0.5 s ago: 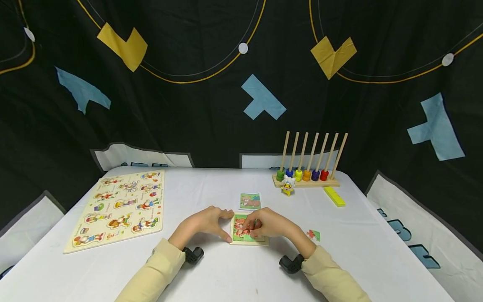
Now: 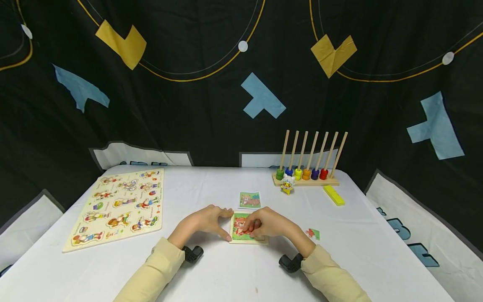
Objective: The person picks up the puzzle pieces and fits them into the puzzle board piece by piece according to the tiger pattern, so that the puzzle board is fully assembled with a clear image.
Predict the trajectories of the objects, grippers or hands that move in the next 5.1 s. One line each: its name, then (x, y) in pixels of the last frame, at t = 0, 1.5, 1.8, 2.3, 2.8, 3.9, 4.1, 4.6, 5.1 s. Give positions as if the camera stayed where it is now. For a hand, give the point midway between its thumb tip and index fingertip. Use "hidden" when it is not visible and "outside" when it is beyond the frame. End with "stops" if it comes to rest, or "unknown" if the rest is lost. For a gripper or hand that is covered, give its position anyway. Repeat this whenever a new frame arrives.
red and green jigsaw piece: (313, 234) hidden hidden (314, 231) (315, 231) (298, 225) (290, 223) (272, 221) (261, 227)
right hand: (242, 232) (279, 228) (291, 231) (305, 234) (305, 234) (288, 221) (282, 220) (264, 218) (254, 225)

